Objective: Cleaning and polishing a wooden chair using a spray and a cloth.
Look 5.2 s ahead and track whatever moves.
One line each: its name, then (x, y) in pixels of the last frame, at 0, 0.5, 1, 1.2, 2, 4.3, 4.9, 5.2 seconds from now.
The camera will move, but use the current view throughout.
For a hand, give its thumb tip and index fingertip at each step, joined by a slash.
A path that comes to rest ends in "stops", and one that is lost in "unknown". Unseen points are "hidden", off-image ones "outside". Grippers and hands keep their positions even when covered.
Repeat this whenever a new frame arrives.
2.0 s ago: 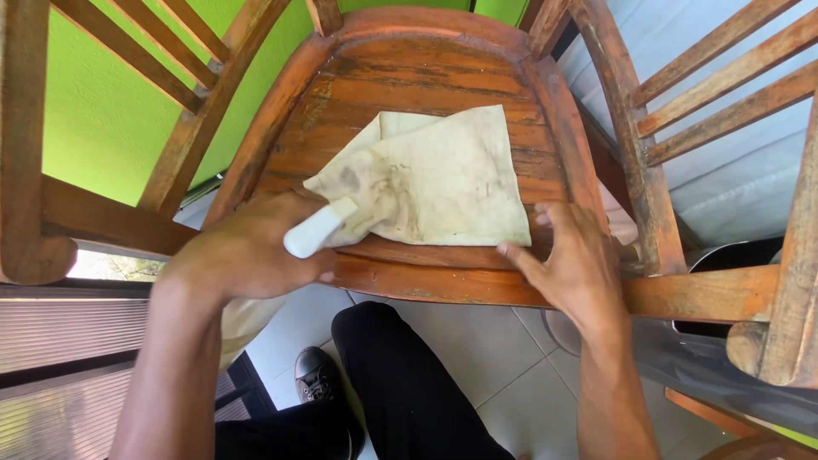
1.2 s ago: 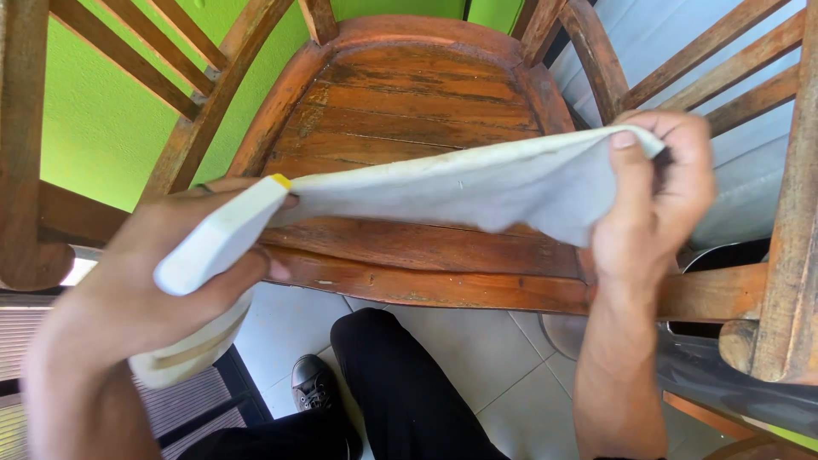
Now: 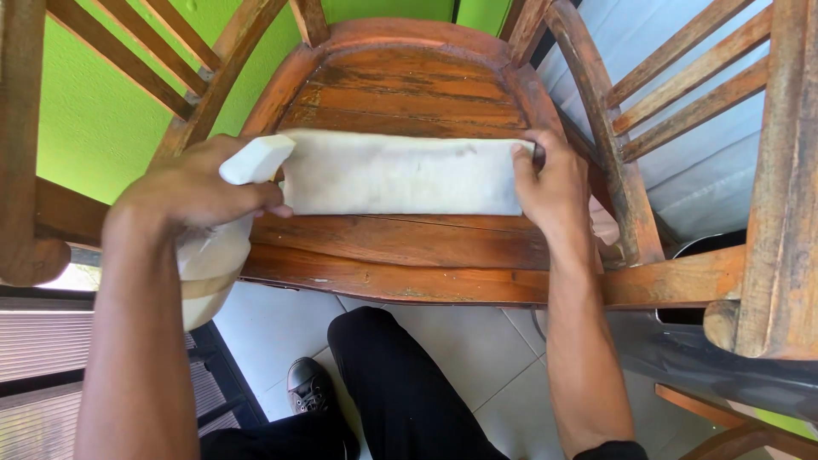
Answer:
pale cream cleaning cloth: (403, 175) (394, 174) (309, 176) (309, 177) (405, 180) (251, 184) (268, 198) (304, 198)
spray bottle with yellow nozzle: (224, 230) (235, 344) (189, 386) (219, 400) (263, 360) (354, 376) stops
left hand: (276, 215)/(273, 165) (283, 330)/(289, 267) (253, 380)/(258, 303) (286, 376)/(279, 310) (320, 339)/(313, 277) (435, 376)/(456, 353) (430, 380)/(451, 349) (424, 380)/(447, 344)
right hand: (522, 153)/(528, 142) (502, 195)/(510, 194) (329, 178)/(325, 92) (323, 243)/(293, 169) (410, 213)/(412, 174) (258, 227)/(240, 196) (294, 236)/(262, 207) (325, 233)/(306, 206)

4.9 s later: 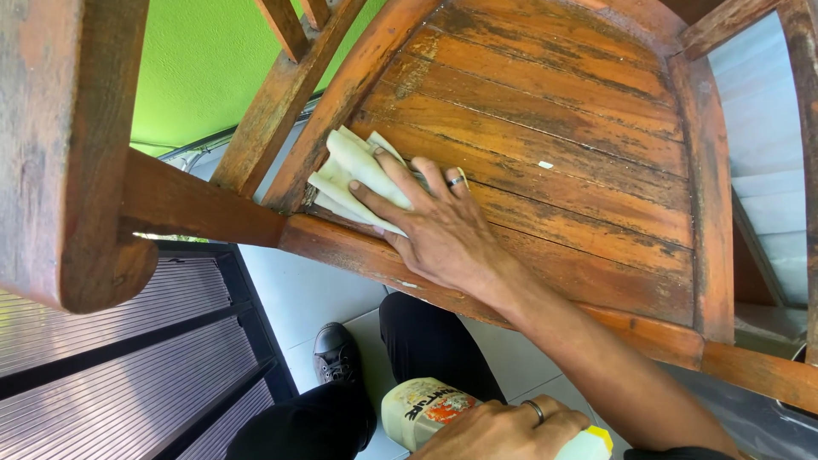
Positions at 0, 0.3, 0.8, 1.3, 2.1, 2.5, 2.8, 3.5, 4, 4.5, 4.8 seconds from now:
pale cream cleaning cloth: (368, 179) (422, 193) (594, 219) (689, 241) (588, 151) (476, 117) (392, 95) (376, 175) (559, 221) (695, 243) (701, 239)
spray bottle with yellow nozzle: (458, 424) (457, 421) (474, 423) (482, 423) (447, 422) (447, 425) (446, 428) (458, 432) (461, 422) (471, 416) (479, 419)
left hand: (552, 455)/(577, 419) (540, 449)/(574, 412) (549, 449)/(581, 413) (554, 457)/(581, 431) (575, 456)/(579, 458) outside/(585, 450) outside/(583, 449) outside/(577, 424) (540, 455)/(570, 424) (533, 448)/(563, 424) (558, 459)/(575, 434)
right hand: (387, 228)/(358, 186) (436, 240)/(417, 200) (584, 268)/(585, 219) (661, 281)/(691, 250) (550, 179)/(569, 148) (452, 154)/(460, 117) (378, 134)/(378, 104) (379, 219)/(368, 179) (554, 269)/(552, 225) (666, 277)/(699, 245) (668, 271)/(698, 241)

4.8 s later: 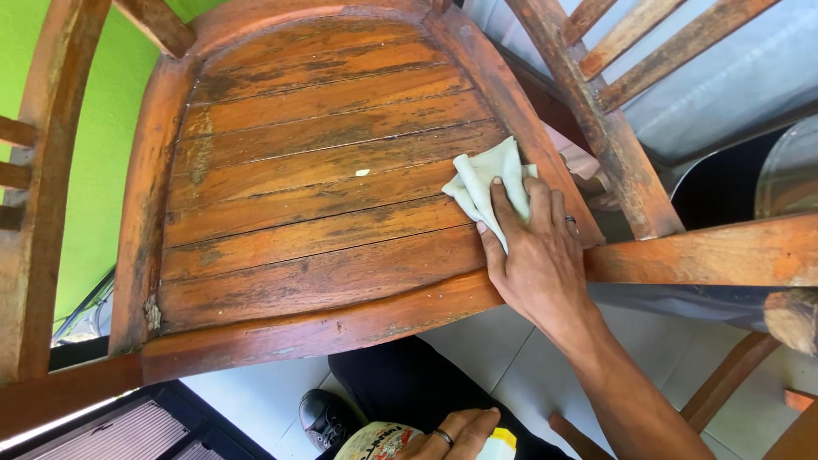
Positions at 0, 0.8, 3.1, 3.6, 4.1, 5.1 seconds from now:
pale cream cleaning cloth: (493, 187) (304, 176) (258, 321) (176, 333) (224, 328) (504, 242)
spray bottle with yellow nozzle: (399, 448) (387, 459) hidden hidden outside outside
right hand: (486, 228)/(499, 187) (306, 220)/(304, 180) (285, 356)/(254, 326) (217, 368)/(167, 335) (265, 364)/(219, 333) (522, 289)/(514, 243)

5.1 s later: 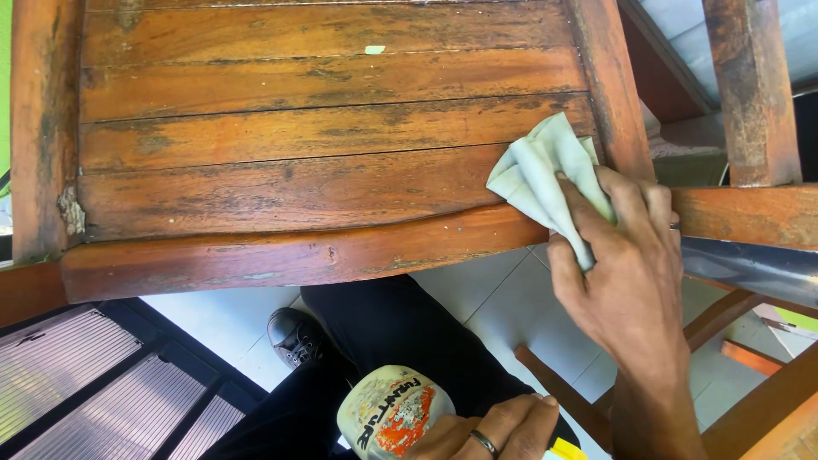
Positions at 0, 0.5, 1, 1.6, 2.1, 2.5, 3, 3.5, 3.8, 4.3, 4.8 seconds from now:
pale cream cleaning cloth: (550, 176) (491, 176) (282, 213) (64, 230) (220, 246) (411, 209) (598, 117) (537, 105) (404, 107) (147, 156) (101, 180)
spray bottle with yellow nozzle: (409, 422) (390, 422) (387, 424) (352, 427) (360, 429) (371, 431) (392, 418) (379, 422) (376, 430) (372, 434) (354, 435)
left hand: (538, 431)/(553, 406) (532, 422)/(542, 407) (536, 413)/(536, 398) (503, 397)/(494, 382) (491, 409)/(496, 381) (500, 417)/(513, 389) (518, 422)/(528, 392) (512, 425)/(524, 392) (523, 425)/(524, 404) (519, 433)/(524, 409) (503, 431)/(496, 396)
right hand: (562, 237)/(561, 179) (493, 228)/(489, 182) (309, 264)/(288, 218) (135, 285)/(74, 236) (280, 300)/(226, 246) (442, 269)/(445, 237) (572, 169)/(607, 120) (505, 152)/(534, 113) (394, 166)/(410, 110) (185, 214)/(165, 159) (173, 219)/(125, 168)

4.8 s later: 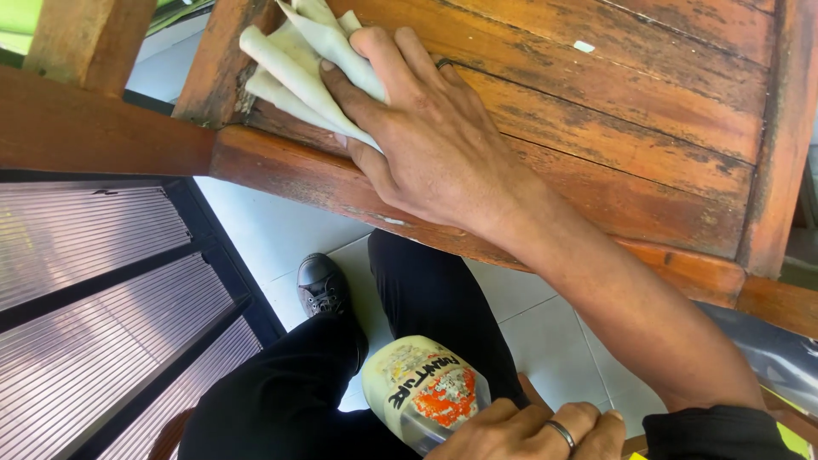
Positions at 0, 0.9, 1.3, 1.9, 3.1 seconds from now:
pale cream cleaning cloth: (313, 66) (631, 182) (719, 209) (582, 203) (420, 196)
spray bottle with yellow nozzle: (437, 399) (480, 392) (486, 387) (467, 396) (466, 390)
left hand: (609, 450)/(605, 415) (591, 432)/(618, 396) (589, 424)/(614, 396) (606, 442)/(615, 424) (621, 452)/(625, 434)
right hand: (354, 131)/(338, 63) (639, 248)/(632, 197) (706, 270)/(724, 222) (578, 254)/(586, 204) (429, 226)/(435, 200)

